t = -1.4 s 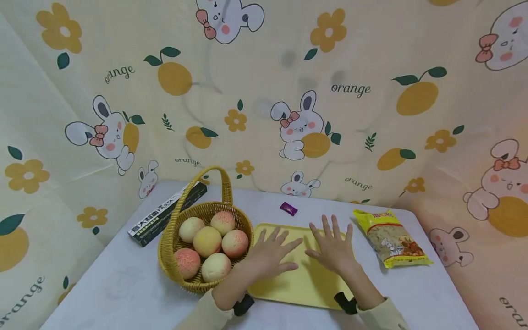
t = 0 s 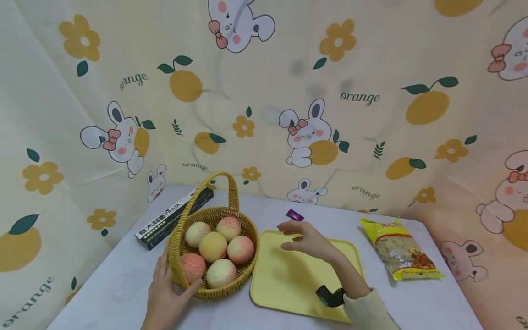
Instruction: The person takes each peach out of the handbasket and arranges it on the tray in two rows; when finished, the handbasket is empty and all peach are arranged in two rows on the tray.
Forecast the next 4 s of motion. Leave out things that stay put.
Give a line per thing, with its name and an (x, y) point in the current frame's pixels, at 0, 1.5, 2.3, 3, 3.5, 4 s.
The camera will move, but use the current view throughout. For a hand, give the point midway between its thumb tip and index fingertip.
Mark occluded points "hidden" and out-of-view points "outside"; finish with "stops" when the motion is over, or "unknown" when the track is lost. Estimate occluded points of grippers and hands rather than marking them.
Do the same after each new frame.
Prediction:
pink and cream peach: (240, 249) (240, 251) (239, 252) (238, 249) (246, 236) (265, 230)
right hand: (284, 236) (236, 242) (239, 251) (237, 247) (246, 232) (265, 226)

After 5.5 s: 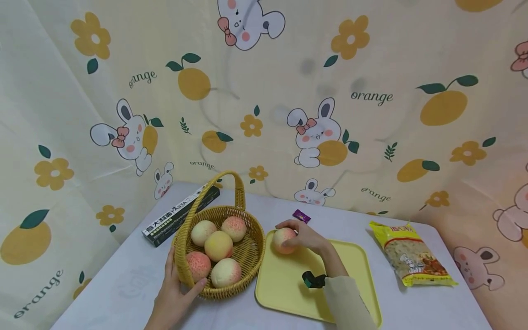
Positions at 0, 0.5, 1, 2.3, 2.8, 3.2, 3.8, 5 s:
right hand: (284, 236) (284, 237) (284, 235) (251, 217) (237, 219) (233, 217) (233, 225) (233, 229)

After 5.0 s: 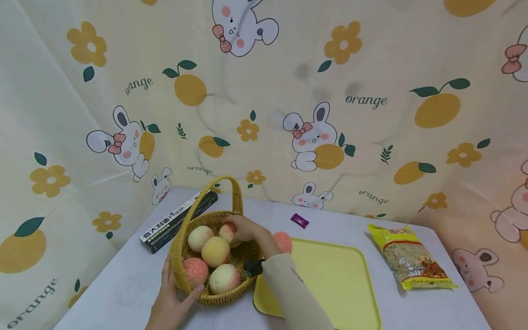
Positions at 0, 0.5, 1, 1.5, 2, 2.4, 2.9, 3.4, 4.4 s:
pink and cream peach: (229, 234) (229, 230) (237, 223) (268, 217) (299, 224) (312, 237) (316, 248) (316, 250) (315, 253)
right hand: (231, 234) (231, 226) (238, 219) (269, 214) (300, 219) (313, 232) (318, 242) (317, 245) (314, 251)

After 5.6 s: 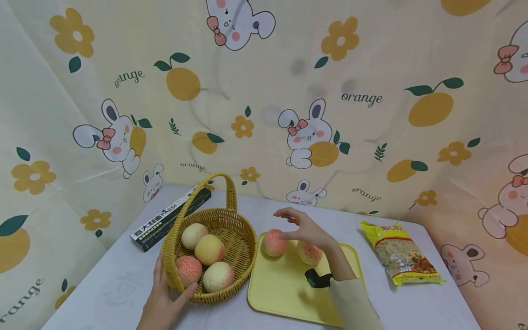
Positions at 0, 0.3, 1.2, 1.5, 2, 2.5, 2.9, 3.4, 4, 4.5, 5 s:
yellow peach with red blush: (210, 249) (210, 249) (208, 251) (208, 251) (208, 251) (208, 251) (209, 251) (216, 247) (218, 240) (226, 228) (264, 219)
right hand: (281, 225) (259, 229) (215, 242) (214, 242) (214, 244) (214, 247) (212, 248) (219, 243) (220, 232) (231, 218) (272, 210)

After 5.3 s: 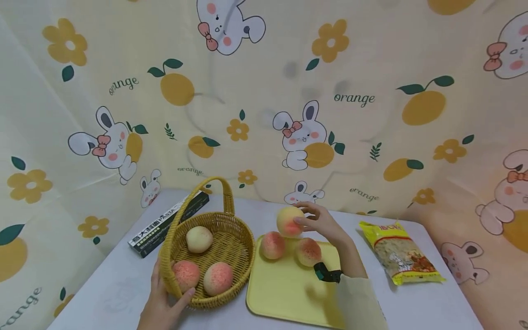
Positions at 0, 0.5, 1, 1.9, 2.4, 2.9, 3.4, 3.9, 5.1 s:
yellow peach with red blush: (290, 222) (333, 237) (338, 255) (341, 257) stops
right hand: (299, 213) (343, 230) (348, 247) (347, 245) (344, 248) (347, 248) (346, 249) (345, 247) (241, 233)

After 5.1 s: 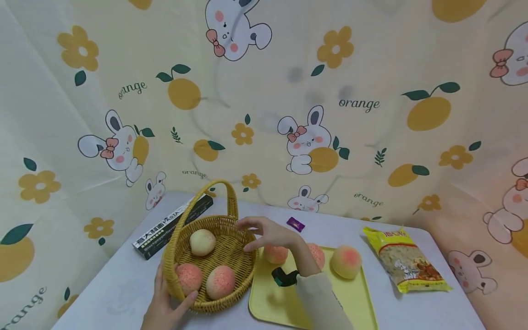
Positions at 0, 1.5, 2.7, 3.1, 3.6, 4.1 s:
pink and cream peach: (220, 282) (220, 283) (221, 285) (224, 280) (231, 271) (245, 265)
right hand: (244, 236) (221, 277) (222, 282) (224, 277) (232, 267) (245, 261)

